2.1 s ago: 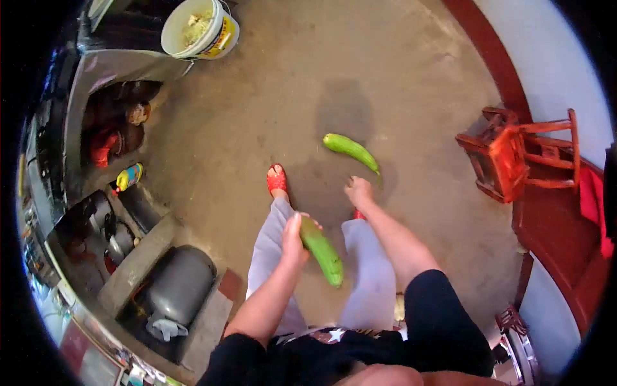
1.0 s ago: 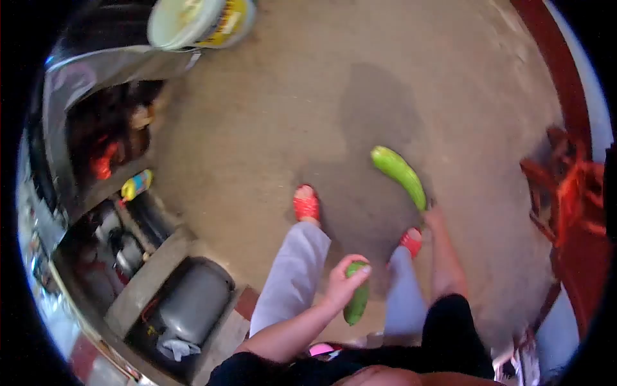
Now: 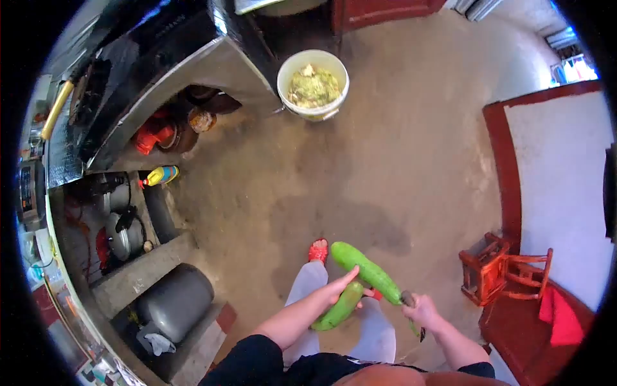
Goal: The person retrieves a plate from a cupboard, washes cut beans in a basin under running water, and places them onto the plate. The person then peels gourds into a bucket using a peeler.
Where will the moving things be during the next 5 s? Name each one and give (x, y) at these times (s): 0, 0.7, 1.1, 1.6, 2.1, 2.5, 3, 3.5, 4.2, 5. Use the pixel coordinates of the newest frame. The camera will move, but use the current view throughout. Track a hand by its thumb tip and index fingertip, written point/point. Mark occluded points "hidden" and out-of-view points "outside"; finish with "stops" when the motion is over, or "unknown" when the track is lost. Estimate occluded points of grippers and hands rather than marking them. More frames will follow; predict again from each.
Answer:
shorter green gourd: (339, 308) (285, 147) (297, 137) (317, 60) outside outside outside outside (395, 36) (340, 180)
longer green gourd: (366, 270) (283, 108) (290, 104) (375, 83) (434, 44) (434, 33) (429, 7) outside (428, 14) (403, 126)
wooden-handled peeler: (414, 311) (386, 124) (311, 74) (423, 96) (471, 49) (468, 34) (462, 15) outside (442, 52) (422, 113)
white plastic colander: hidden outside outside outside outside outside outside outside (304, 65) (286, 169)
left hand: (358, 268)/(370, 278) (260, 104)/(297, 104) (274, 100)/(294, 109) (327, 34)/(331, 46) outside outside outside outside (326, 31)/(335, 45) (305, 179)/(313, 177)
right hand: (404, 306)/(405, 303) (379, 132)/(382, 124) (308, 75)/(314, 75) (386, 67)/(382, 80) (444, 33)/(437, 43) (442, 21)/(435, 30) outside/(425, 7) outside outside/(425, 15) (401, 114)/(400, 122)

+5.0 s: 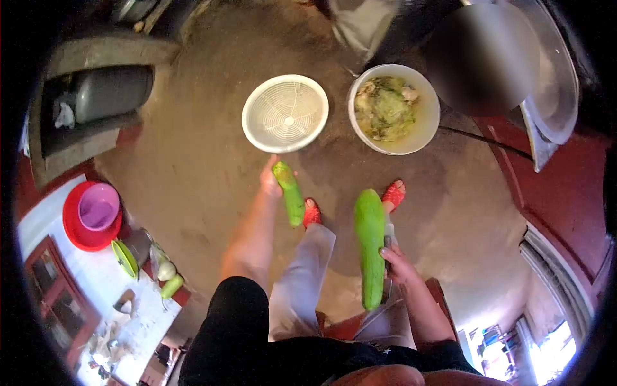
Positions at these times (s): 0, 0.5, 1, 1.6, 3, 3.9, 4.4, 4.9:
shorter green gourd: (290, 193) (247, 235) (260, 215) (354, 230) (345, 239) (371, 190) (386, 182) (395, 180)
longer green gourd: (371, 247) (293, 156) (298, 136) stops
wooden-handled peeler: (389, 270) (306, 163) (335, 177) (421, 205) (410, 201) (400, 198) (418, 189) (411, 164)
white plastic colander: (285, 114) (287, 132) stops
left hand: (273, 155)/(282, 160) (224, 209)/(236, 208) (227, 198)/(239, 186) (317, 228)/(331, 182) (370, 220)/(368, 199) (351, 166)/(361, 159) (364, 161)/(368, 154) (374, 157)/(377, 152)
right hand: (381, 249)/(377, 241) (287, 153)/(295, 157) (310, 162)/(316, 164) (403, 216)/(389, 197) (386, 200)/(386, 187) (396, 166)/(390, 158) (406, 163)/(407, 161) (398, 148)/(400, 151)

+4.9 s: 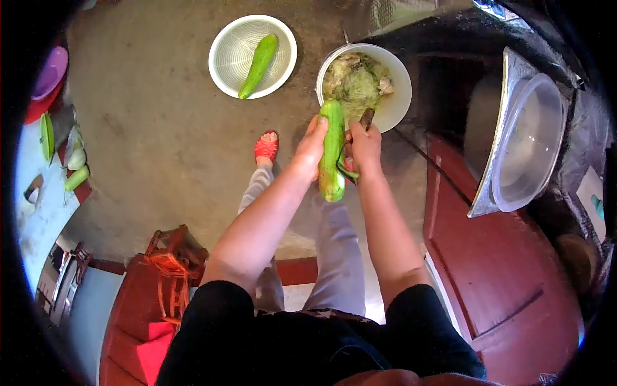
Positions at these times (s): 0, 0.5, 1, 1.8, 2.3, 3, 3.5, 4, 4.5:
shorter green gourd: (332, 150) (329, 175) (324, 130) (329, 182) (321, 126) (327, 173) (318, 133) (320, 161) (314, 153)
wooden-handled peeler: (355, 143) (365, 114) (351, 147) (353, 110) (348, 144) (348, 102) (338, 143) (349, 101) (346, 116)
left hand: (324, 117)/(328, 114) (333, 138)/(353, 158) (318, 105)/(317, 100) (333, 145)/(352, 162) (307, 102)/(322, 110) (323, 138)/(345, 153) (307, 103)/(325, 116) (318, 126)/(338, 145) (312, 123)/(325, 138)
right hand: (351, 122)/(351, 126) (368, 96)/(368, 99) (356, 120)/(357, 126) (353, 96)/(355, 103) (355, 117)/(355, 121) (348, 91)/(347, 100) (343, 120)/(345, 121) (352, 86)/(351, 92) (348, 94)/(349, 100)

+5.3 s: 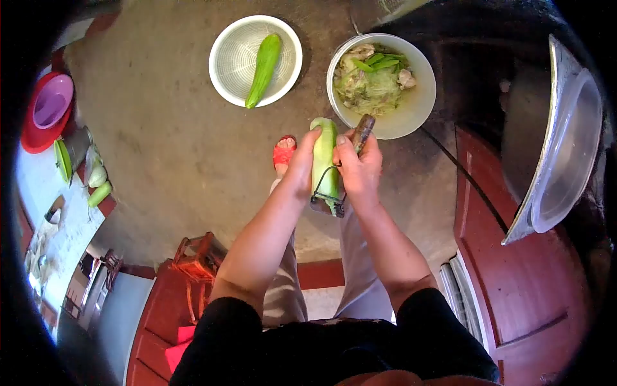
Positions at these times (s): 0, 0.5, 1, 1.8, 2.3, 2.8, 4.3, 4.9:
shorter green gourd: (324, 162) (329, 186) (320, 156) (324, 175) (328, 161) (327, 184) (326, 176) (344, 146)
wooden-handled peeler: (342, 164) (361, 109) (341, 162) (378, 122) (341, 153) (380, 107) (395, 100) (362, 149)
left hand: (319, 127)/(343, 135) (323, 154)/(347, 168) (316, 125)/(335, 134) (312, 143)/(338, 150) (317, 123)/(336, 123) (314, 146)/(343, 152) (313, 137)/(337, 145) (338, 119)/(354, 118)
right hand: (342, 139)/(346, 138) (361, 94)/(364, 99) (344, 136)/(346, 135) (381, 104)/(378, 111) (338, 126)/(342, 128) (389, 87)/(384, 94) (401, 84)/(403, 88) (362, 122)/(363, 125)

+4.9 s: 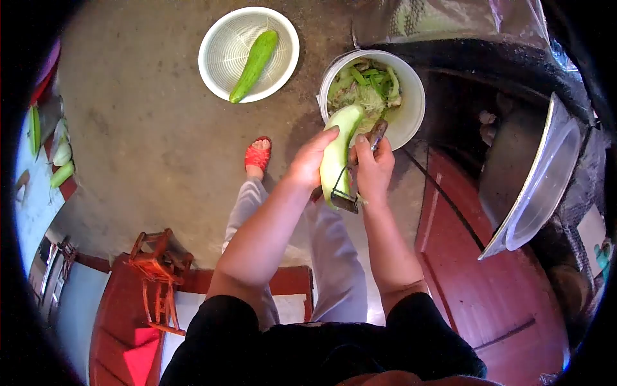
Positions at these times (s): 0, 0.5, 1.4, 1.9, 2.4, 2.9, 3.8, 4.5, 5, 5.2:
shorter green gourd: (336, 156) (338, 174) (332, 166) (344, 138) (344, 157) (335, 162) (325, 131) (307, 103) (302, 107) (303, 106)
wooden-handled peeler: (358, 162) (371, 118) (389, 96) (366, 148) (379, 111) (401, 98) (378, 117) (376, 127) (361, 146) (363, 147)
left hand: (335, 129)/(349, 130) (332, 145)/(349, 157) (329, 143)/(345, 153) (336, 120)/(351, 129) (340, 139)/(357, 152) (333, 150)/(345, 156) (337, 125)/(335, 111) (308, 112)/(317, 94) (310, 117)/(313, 96) (308, 112)/(312, 95)
right hand: (362, 136)/(361, 139) (385, 99)/(384, 106) (394, 76)/(401, 82) (375, 123)/(371, 129) (390, 92)/(389, 99) (401, 83)/(407, 82) (366, 109)/(361, 96) (371, 111)/(370, 97) (351, 131)/(344, 116) (353, 131)/(348, 117)

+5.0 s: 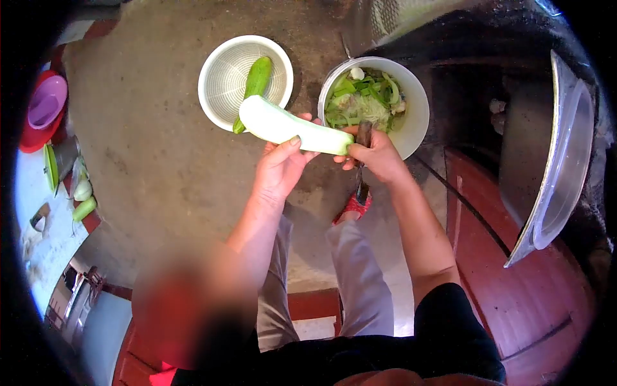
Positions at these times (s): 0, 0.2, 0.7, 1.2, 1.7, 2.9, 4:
shorter green gourd: (292, 129) (293, 129) (293, 128) (284, 125) (285, 127) (572, 275) hidden
wooden-handled peeler: (362, 161) (365, 161) (363, 164) (364, 164) (354, 162) (371, 243) (326, 220)
left hand: (297, 139)/(298, 117) (294, 134)/(299, 115) (285, 126)/(300, 112) (283, 127)/(294, 111) (286, 131)/(294, 113) (542, 341)/(584, 232) (248, 100)/(231, 85)
right hand: (348, 146)/(340, 132) (350, 146)/(344, 132) (361, 143)/(349, 129) (348, 141)/(341, 133) (350, 137)/(340, 128) (381, 200)/(369, 200) (333, 196)/(326, 196)

